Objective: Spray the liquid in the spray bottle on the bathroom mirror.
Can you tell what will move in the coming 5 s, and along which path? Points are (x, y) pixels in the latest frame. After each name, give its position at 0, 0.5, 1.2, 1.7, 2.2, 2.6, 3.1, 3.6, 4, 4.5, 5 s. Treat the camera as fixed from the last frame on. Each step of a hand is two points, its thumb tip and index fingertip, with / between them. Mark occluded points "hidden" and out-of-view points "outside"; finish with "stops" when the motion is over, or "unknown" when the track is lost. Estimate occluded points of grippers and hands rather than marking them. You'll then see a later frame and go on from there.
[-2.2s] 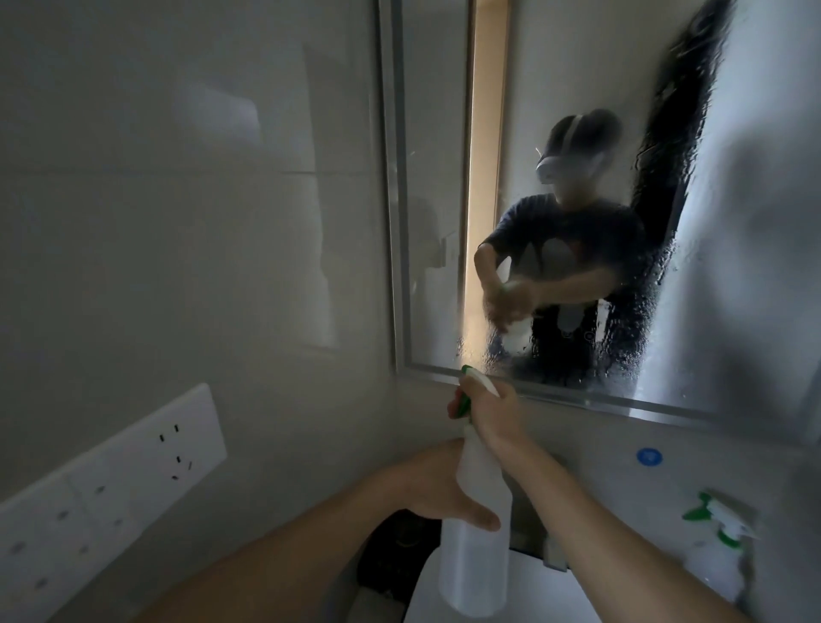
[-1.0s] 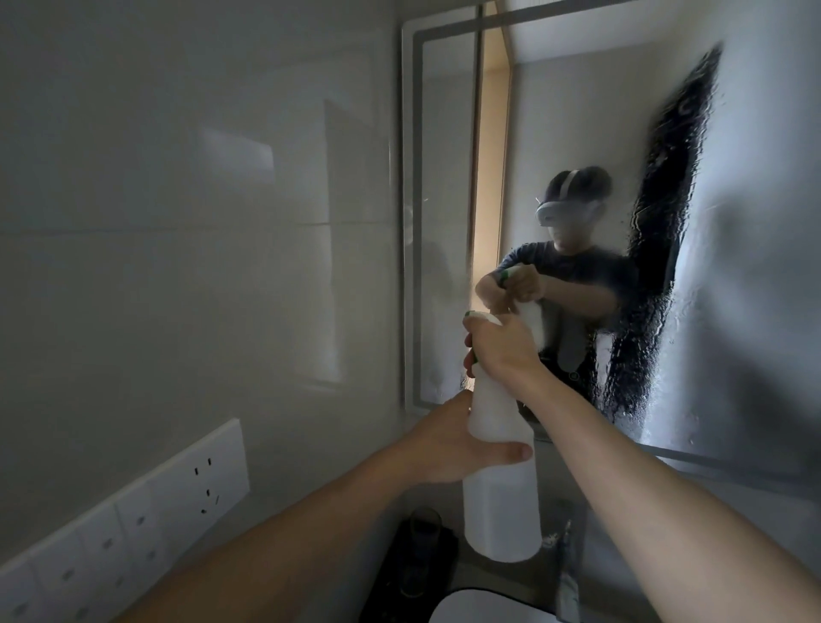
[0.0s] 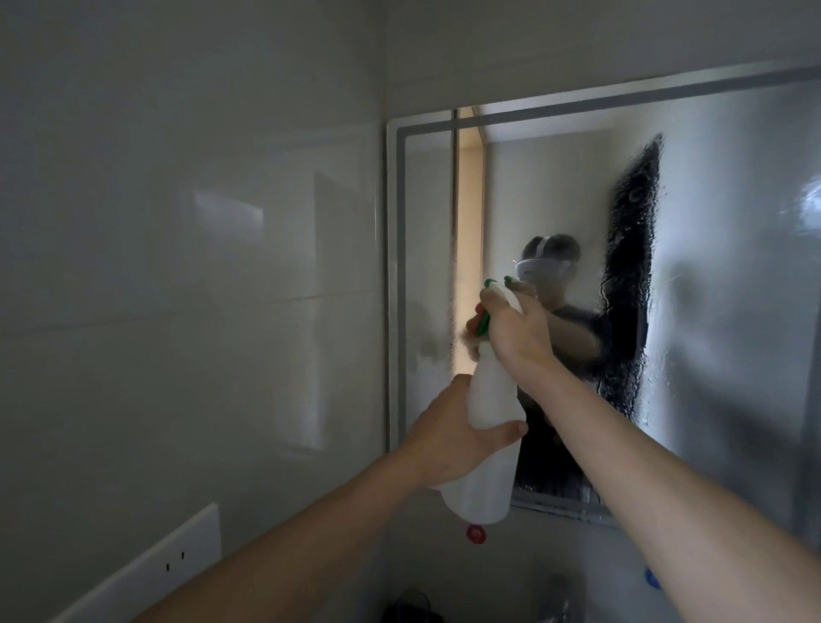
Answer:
large white spray bottle with green trigger: (489, 421) (508, 405) (511, 348) (508, 314) (502, 293) (508, 285) (513, 280) (578, 284) (595, 309) (592, 383) (589, 451)
left hand: (532, 420)/(495, 387) (549, 405)/(517, 362) (553, 372)/(512, 299) (542, 345)/(501, 286) (534, 323)/(499, 262) (543, 313)/(513, 251) (547, 303)/(514, 244) (611, 313)/(581, 243) (636, 334)/(599, 274) (613, 393)/(608, 361) (616, 430)/(604, 430)
right hand: (483, 293)/(477, 310) (478, 267)/(480, 291) (490, 205)/(486, 234) (488, 184)/(479, 197) (491, 153)/(484, 188) (478, 148)/(476, 174) (495, 149)/(492, 180) (575, 143)/(570, 172) (577, 182)/(575, 197) (560, 257)/(562, 282) (553, 324)/(540, 345)

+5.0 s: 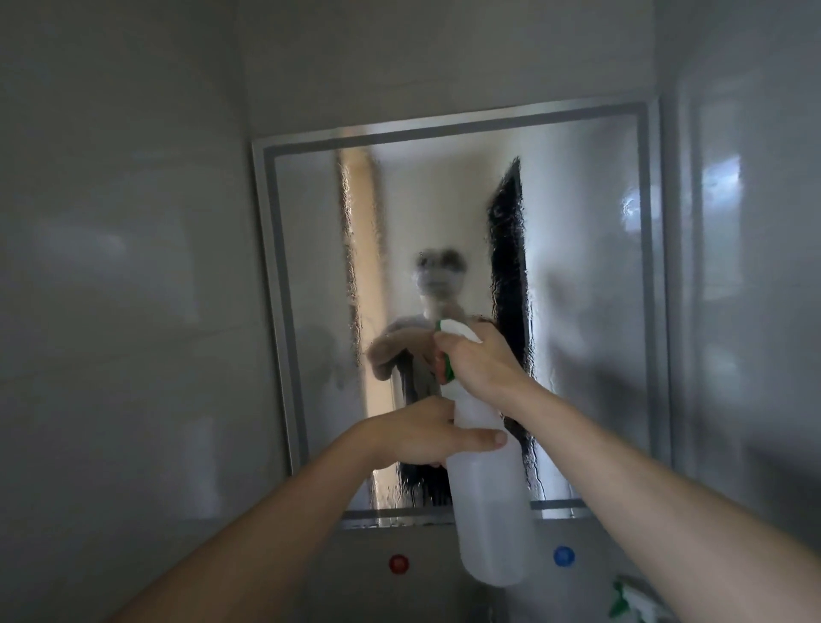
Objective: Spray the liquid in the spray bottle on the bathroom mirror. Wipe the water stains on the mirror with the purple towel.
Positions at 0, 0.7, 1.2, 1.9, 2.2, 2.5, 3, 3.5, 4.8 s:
large white spray bottle with green trigger: (484, 462) (512, 540) (540, 585) outside outside outside outside outside outside
left hand: (505, 436)/(497, 436) (528, 513)/(522, 502) (551, 560)/(547, 541) outside/(726, 622) outside outside outside outside outside
right hand: (437, 339)/(426, 363) (460, 408)/(464, 434) (492, 449)/(494, 474) (680, 499)/(692, 538) (744, 560)/(736, 579) (773, 608)/(765, 621) outside outside outside

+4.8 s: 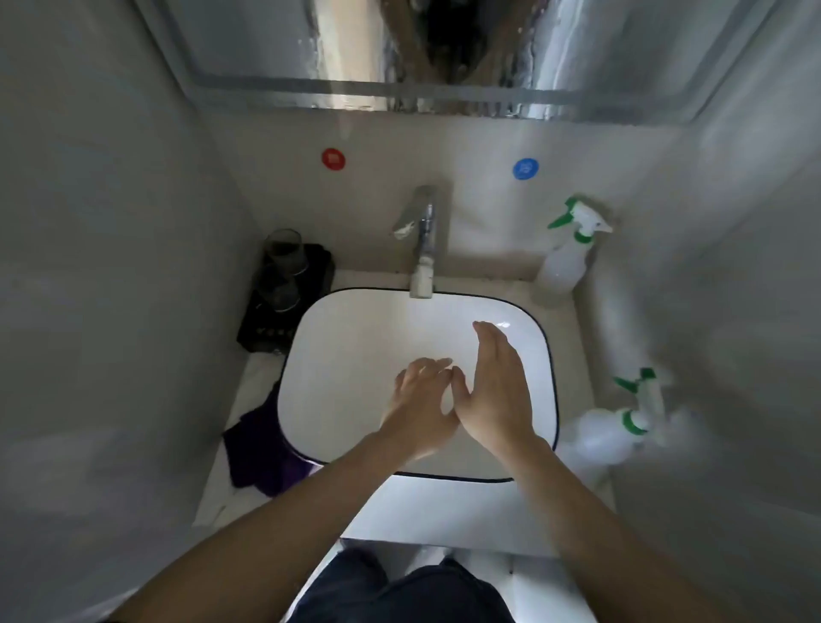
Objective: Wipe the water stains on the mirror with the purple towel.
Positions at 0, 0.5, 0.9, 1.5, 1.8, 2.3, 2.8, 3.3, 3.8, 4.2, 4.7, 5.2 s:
purple towel: (260, 450) (260, 450) (260, 450) (255, 431) (235, 437) (212, 419) (349, 338) (376, 220) (404, 196) (416, 166) (516, 187) (471, 142)
left hand: (459, 401)/(463, 378) (262, 465)/(249, 430) (242, 508)/(231, 471) (256, 478)/(253, 472) (217, 473)/(213, 469) (184, 352)/(174, 350) (268, 212)/(274, 187) (376, 50)/(415, 8) outside outside outside outside
right hand: (458, 371)/(477, 327) (273, 430)/(275, 387) (266, 494)/(262, 463) (274, 485)/(278, 478) (242, 477)/(236, 476) (246, 406)/(241, 399) (330, 260)/(354, 281) (383, 214)/(367, 210) (467, 117)/(469, 152) outside outside outside

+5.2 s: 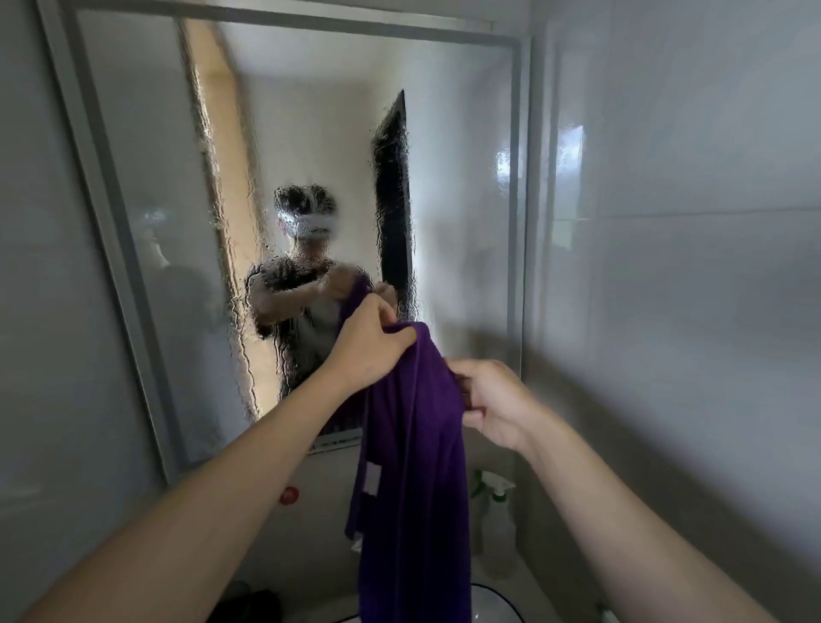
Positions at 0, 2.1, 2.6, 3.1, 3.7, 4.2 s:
purple towel: (413, 475) (463, 458) (495, 386) (480, 355) (503, 257) (499, 206)
left hand: (415, 328)/(395, 327) (349, 356)/(369, 373) (378, 368)/(385, 364) (424, 283)/(423, 252) (418, 188)/(437, 107) (405, 166)/(425, 71)

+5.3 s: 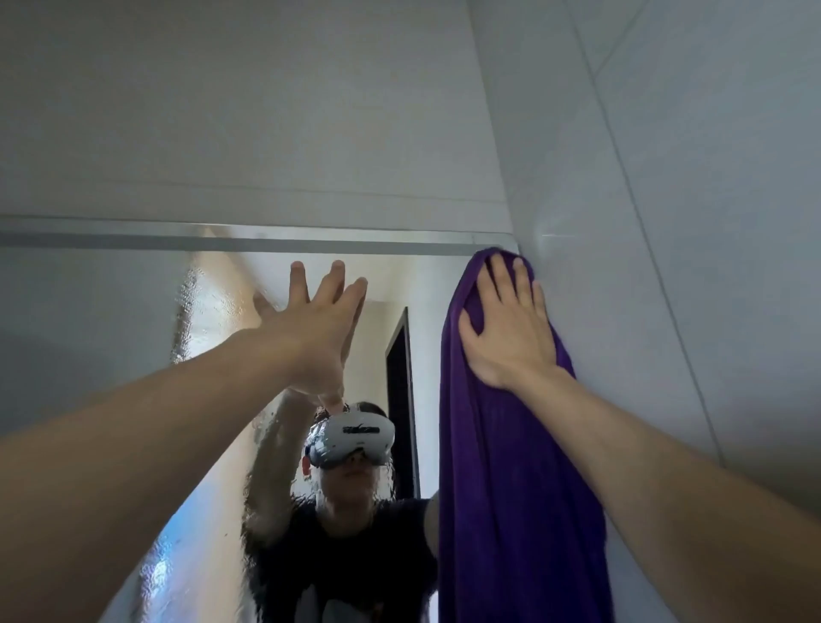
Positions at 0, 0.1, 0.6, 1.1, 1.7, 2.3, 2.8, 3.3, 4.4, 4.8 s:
purple towel: (520, 456) (510, 440) (415, 461) (446, 473) (288, 509) (426, 450) (266, 459) (353, 449) (336, 514) (242, 433)
left hand: (341, 414)/(358, 277) (342, 412)/(358, 275) (346, 417)/(358, 270) (205, 408)/(210, 255) (198, 414)/(210, 270) (198, 412)/(212, 270) (195, 405)/(172, 242) (26, 420)/(59, 253) (28, 417)/(53, 262) (39, 411)/(48, 255)
right hand: (465, 311)/(484, 264) (457, 280)/(481, 239) (357, 331)/(376, 277) (402, 338)/(429, 288) (221, 388)/(244, 321) (345, 299)/(369, 249) (208, 301)/(227, 244) (254, 328)/(258, 266) (241, 401)/(264, 325) (160, 276)/(205, 218)

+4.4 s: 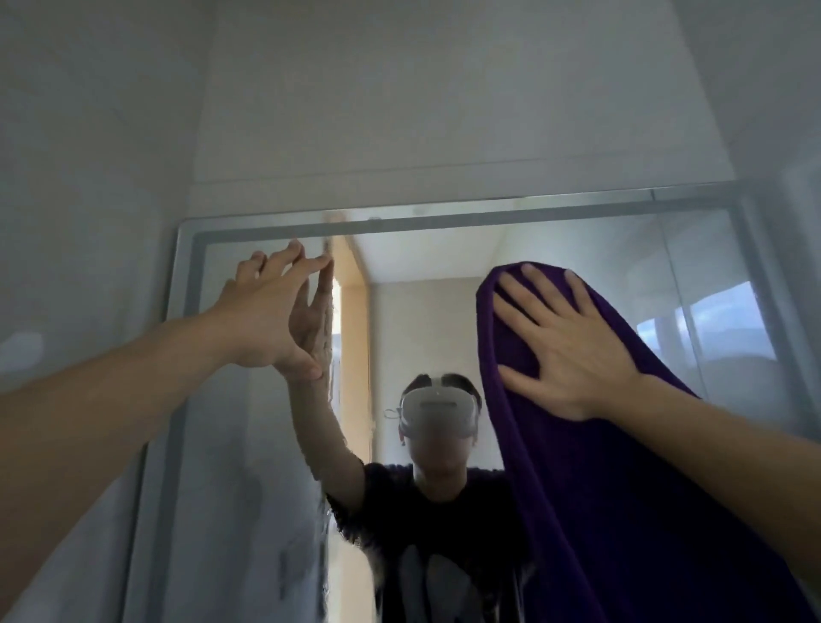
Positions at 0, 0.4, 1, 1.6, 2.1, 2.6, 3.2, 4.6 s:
purple towel: (609, 469) (486, 393) (379, 414) (442, 422) (363, 376) (374, 401) (208, 440) outside
left hand: (327, 377)/(321, 248) (330, 372)/(318, 241) (253, 379)/(256, 252) (237, 395)/(245, 262) (235, 391)/(248, 262) (234, 394)/(247, 263) (148, 278)/(181, 227) (314, 355)/(304, 262)
right hand: (492, 363)/(491, 294) (406, 253)/(427, 197) (306, 313)/(321, 251) (362, 355)/(352, 288) (287, 261)/(301, 204) (287, 316)/(296, 246) (154, 290)/(166, 234) (140, 535)/(150, 436)

